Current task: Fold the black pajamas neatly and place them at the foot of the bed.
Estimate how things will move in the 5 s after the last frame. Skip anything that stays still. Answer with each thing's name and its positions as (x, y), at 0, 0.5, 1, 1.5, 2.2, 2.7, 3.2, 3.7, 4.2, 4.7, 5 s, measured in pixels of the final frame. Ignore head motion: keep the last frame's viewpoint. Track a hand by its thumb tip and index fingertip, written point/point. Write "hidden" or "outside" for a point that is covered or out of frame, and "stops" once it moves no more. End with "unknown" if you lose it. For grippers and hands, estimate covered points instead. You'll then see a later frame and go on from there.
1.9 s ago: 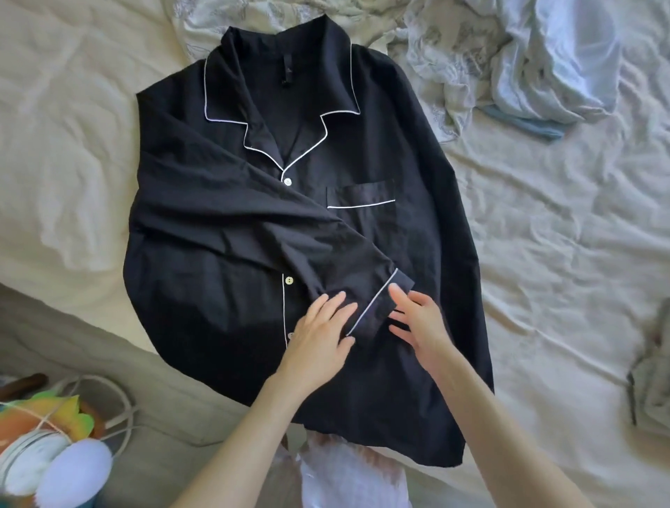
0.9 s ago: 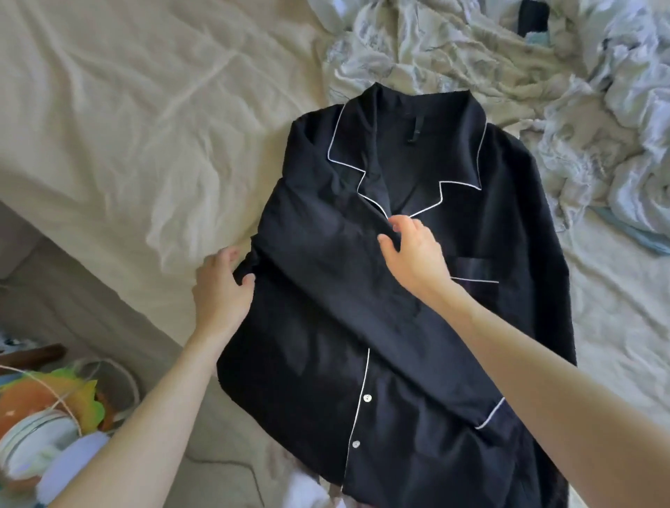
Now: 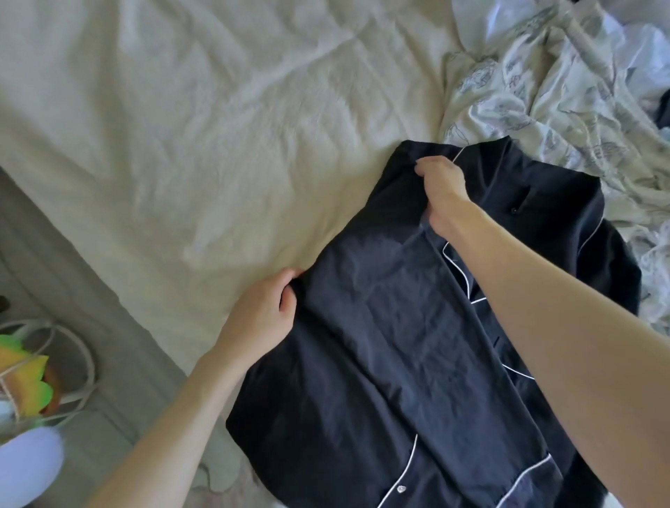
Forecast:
black pajama shirt with white piping: (440, 351) (437, 345) (449, 355) (424, 353) (468, 420) (507, 460) (498, 459) outside (534, 488) (517, 466) (545, 497)
left hand: (285, 284)/(304, 268) (299, 268)/(290, 285) (283, 343)/(270, 341) (223, 461)/(206, 448) outside outside outside outside outside outside outside
right hand: (415, 168)/(410, 163) (381, 140)/(380, 151) (450, 294)/(461, 274) (465, 507)/(484, 470) outside outside outside outside outside outside outside

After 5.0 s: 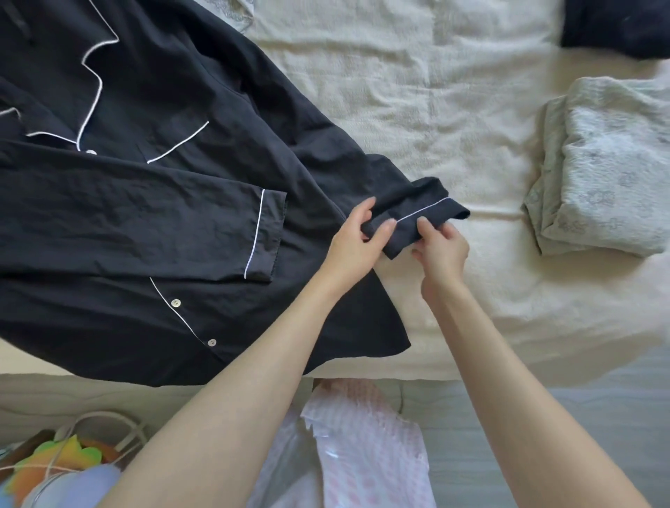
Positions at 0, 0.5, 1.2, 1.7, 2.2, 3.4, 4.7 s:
black pajama shirt with white piping: (147, 215) (115, 208) (101, 224) (115, 220) (107, 211) (129, 159) (138, 198)
left hand: (394, 221)/(381, 199) (256, 225)/(263, 225) (56, 308)/(51, 278) (69, 315)/(74, 286) (89, 179)/(105, 183) (178, 2)/(173, 2) (132, 253)/(110, 250)
right hand: (420, 222)/(417, 222) (322, 253)/(301, 244) (284, 153)/(281, 165) (222, 167)/(251, 177) (222, 142)/(213, 147) (226, 79)/(211, 112) (231, 236)/(237, 239)

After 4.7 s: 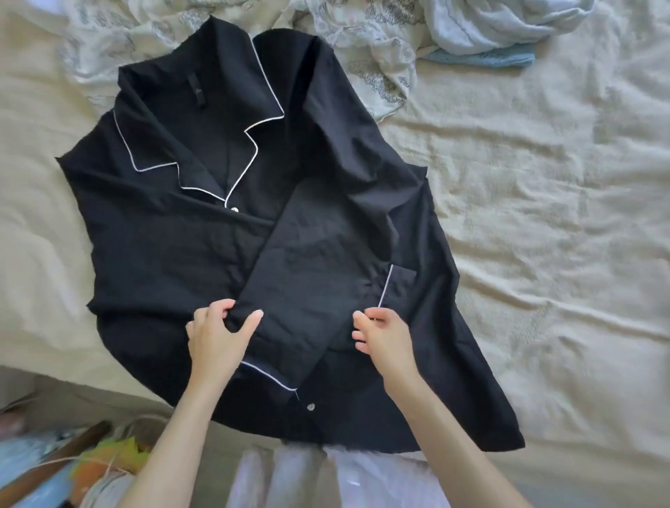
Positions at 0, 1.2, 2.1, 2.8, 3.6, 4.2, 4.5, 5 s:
black pajama shirt with white piping: (272, 262) (246, 288) (272, 294) (256, 315) (210, 274) (211, 279) (254, 266) (265, 297)
left hand: (257, 314)/(234, 305) (257, 418)/(250, 390) (361, 423)/(372, 379) (172, 417)/(179, 396) (117, 304)/(117, 287) (103, 320)/(98, 321) (179, 391)/(182, 388) (208, 500)/(208, 495)
right hand: (356, 315)/(360, 316) (375, 324)/(384, 335) (419, 348)/(428, 349) (303, 335)/(309, 300) (91, 158)/(104, 162) (139, 221)/(139, 190) (264, 348)/(257, 320) (411, 395)/(412, 364)

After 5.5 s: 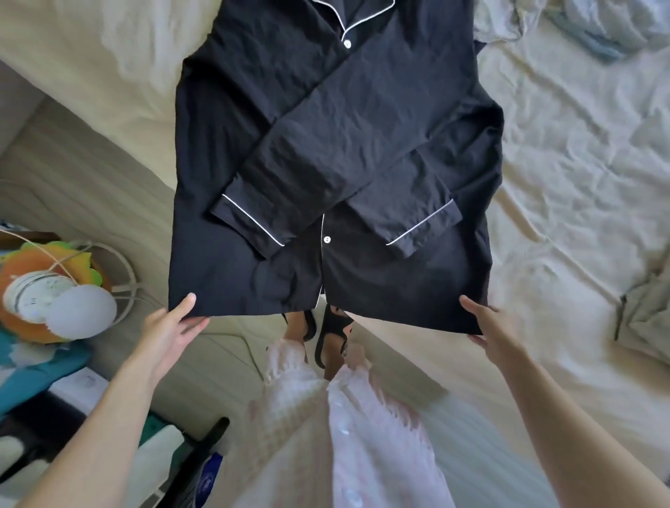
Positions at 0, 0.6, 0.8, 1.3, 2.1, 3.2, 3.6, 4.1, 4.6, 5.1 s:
black pajama shirt with white piping: (335, 131) (344, 138) (355, 131) (351, 33) outside (349, 38) outside (446, 12) (449, 26) (448, 33)
left hand: (194, 296)/(196, 296) (169, 278)/(176, 276) (140, 239)/(151, 243) outside (190, 1)/(181, 1) (195, 89)/(198, 97) (209, 24)/(205, 10) (492, 107)/(498, 89) (355, 133)/(398, 101) (359, 136)/(405, 95)
right hand: (458, 298)/(464, 303) (489, 308)/(488, 301) (525, 281)/(521, 274) (589, 17)/(572, 33) (489, 56)/(471, 67) (451, 117)/(478, 99) (333, 120)/(336, 108) (542, 58)/(505, 76) (516, 128)/(513, 125) (489, 130)/(508, 143)

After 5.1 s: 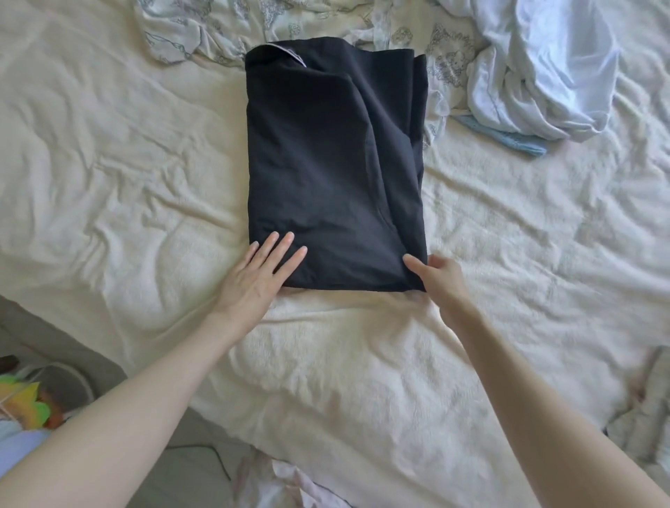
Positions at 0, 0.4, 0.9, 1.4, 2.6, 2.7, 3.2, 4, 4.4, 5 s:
black pajama shirt with white piping: (335, 170) (341, 221) (338, 264) (343, 238) (337, 243) (338, 243) (339, 242) (355, 419) outside outside
left hand: (261, 280)/(297, 239) (258, 315)/(282, 284) (250, 284)/(262, 274) (245, 176)/(230, 143) (258, 214)/(238, 188) (252, 212)/(229, 213) (261, 216)/(254, 210) (234, 390)/(224, 373) outside outside
right hand: (404, 255)/(426, 271) (415, 316)/(430, 320) (439, 303)/(440, 311) (453, 204)/(447, 199) (419, 216)/(430, 218) (423, 218)/(434, 240) (401, 220)/(404, 219) (486, 464)/(476, 440) outside outside

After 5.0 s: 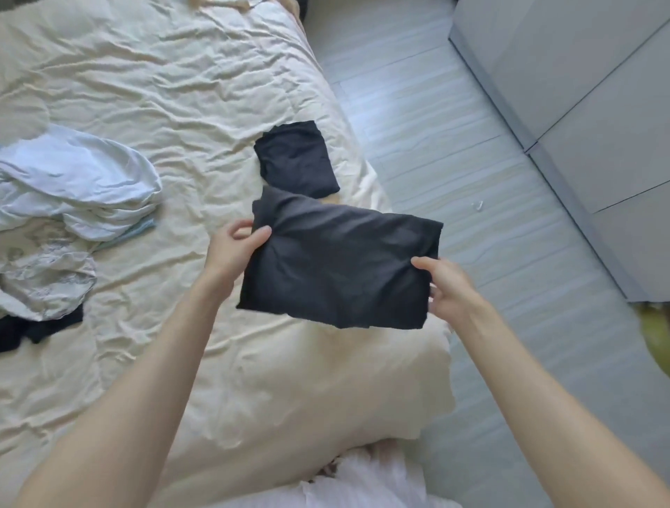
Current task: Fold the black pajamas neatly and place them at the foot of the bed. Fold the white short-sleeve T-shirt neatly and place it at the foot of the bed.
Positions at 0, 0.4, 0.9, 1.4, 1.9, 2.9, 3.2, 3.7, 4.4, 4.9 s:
black pajama shirt with white piping: (340, 262) (344, 258) (345, 265) (335, 262) (327, 252) stops
white short-sleeve T-shirt: (73, 189) (73, 189) (73, 189) (73, 189) (73, 189) (73, 189) (73, 189) (57, 182) outside outside
left hand: (270, 227)/(265, 222) (325, 187)/(329, 182) (345, 270)/(347, 239) (350, 287)/(352, 255) (275, 341)/(261, 307) outside outside (47, 363)/(17, 339) outside outside
right hand: (410, 262)/(409, 255) (377, 307)/(378, 303) (376, 317)/(373, 315) (366, 281)/(367, 258) (319, 322)/(321, 285) outside outside outside outside unknown

